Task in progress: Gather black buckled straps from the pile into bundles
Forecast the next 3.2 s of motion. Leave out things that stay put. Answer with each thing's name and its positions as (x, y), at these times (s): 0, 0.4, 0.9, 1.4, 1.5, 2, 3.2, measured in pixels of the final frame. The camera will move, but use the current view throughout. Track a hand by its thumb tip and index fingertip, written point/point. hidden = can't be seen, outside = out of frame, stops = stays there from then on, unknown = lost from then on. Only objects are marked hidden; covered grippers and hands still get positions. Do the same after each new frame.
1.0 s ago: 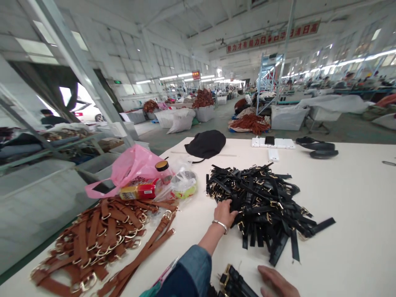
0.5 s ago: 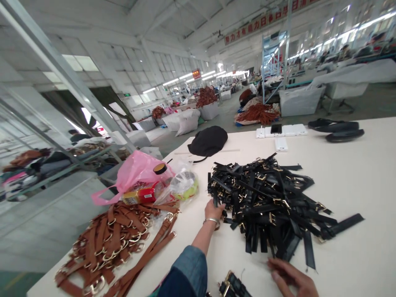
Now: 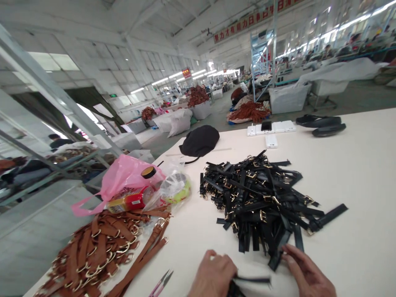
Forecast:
pile of black buckled straps: (257, 200) (258, 193) (252, 182) stops
black strap with gold buckle: hidden hidden hidden hidden hidden (236, 196) (236, 228)
left hand: (227, 272)/(233, 273) (258, 245)/(249, 200) (261, 210)/(259, 179) (248, 197)/(249, 195) (246, 198)/(246, 198) (241, 202)/(237, 198) (245, 272)/(252, 269)
right hand: (288, 260)/(288, 248) (281, 245)/(299, 228) (268, 211)/(282, 196) unknown

